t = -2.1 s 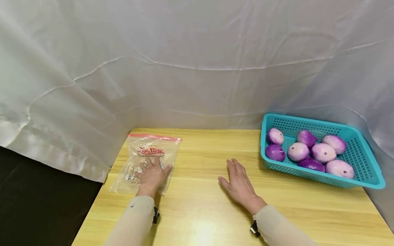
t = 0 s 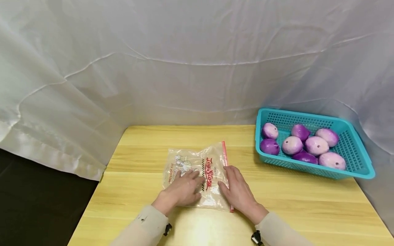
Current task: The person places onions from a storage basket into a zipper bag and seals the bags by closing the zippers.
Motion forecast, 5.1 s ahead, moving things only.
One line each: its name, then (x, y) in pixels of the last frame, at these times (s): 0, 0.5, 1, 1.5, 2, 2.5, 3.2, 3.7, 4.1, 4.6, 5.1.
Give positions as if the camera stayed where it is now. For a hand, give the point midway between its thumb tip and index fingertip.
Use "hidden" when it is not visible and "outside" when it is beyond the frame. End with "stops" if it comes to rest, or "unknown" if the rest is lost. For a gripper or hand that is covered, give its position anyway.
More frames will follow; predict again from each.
clear zipper bag with red seal: (198, 176) (195, 179) (194, 178) (192, 178) (194, 177) (205, 176) (206, 186) (203, 189) (204, 186) (202, 185) (205, 180)
left hand: (205, 185) (217, 173) (226, 168) (222, 166) (217, 160) (199, 157) (207, 166) (196, 163) (195, 165) stops
right hand: (223, 174) (231, 173) (231, 177) (229, 176) (231, 168) (238, 164) (237, 164) (232, 163) (237, 164) (233, 162) (239, 161)

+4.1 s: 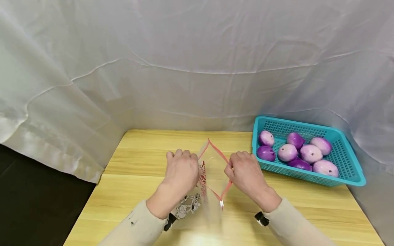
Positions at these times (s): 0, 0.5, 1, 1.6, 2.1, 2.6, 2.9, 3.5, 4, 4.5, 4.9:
clear zipper bag with red seal: (203, 188) (202, 188) (205, 183) (203, 186) (207, 183) (210, 177) (224, 177) (222, 176) (218, 175) (213, 174) (207, 179)
left hand: (194, 168) (195, 167) (192, 167) (196, 171) (195, 168) (200, 153) (202, 160) (195, 157) (203, 158) stops
right hand: (235, 168) (231, 166) (237, 165) (233, 169) (236, 165) (250, 155) (248, 153) (258, 152) (245, 154) (242, 152) (264, 144)

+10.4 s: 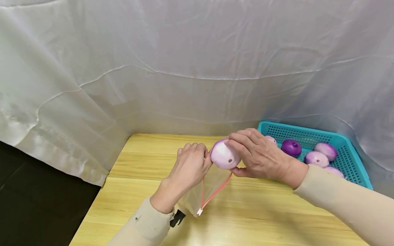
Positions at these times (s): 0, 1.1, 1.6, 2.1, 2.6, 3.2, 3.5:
clear zipper bag with red seal: (205, 186) (212, 184) (212, 184) (218, 175) (216, 174) stops
pale purple onion: (225, 154) (193, 196) (192, 196) (209, 196) stops
left hand: (208, 158) (209, 159) (207, 159) (199, 157) (196, 151) stops
right hand: (230, 155) (236, 152) (246, 157) (246, 139) (237, 138) (242, 137) (255, 136)

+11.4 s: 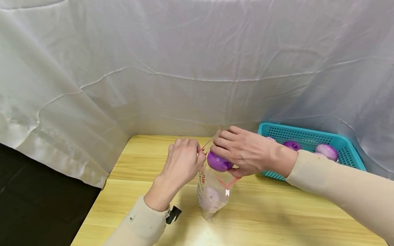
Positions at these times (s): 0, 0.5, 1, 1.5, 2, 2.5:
dark purple onion: (220, 161) (221, 163) (221, 163) (222, 166) (209, 180) (207, 179)
right hand: (222, 161) (222, 163) (224, 163) (226, 164) (229, 165) (231, 156)

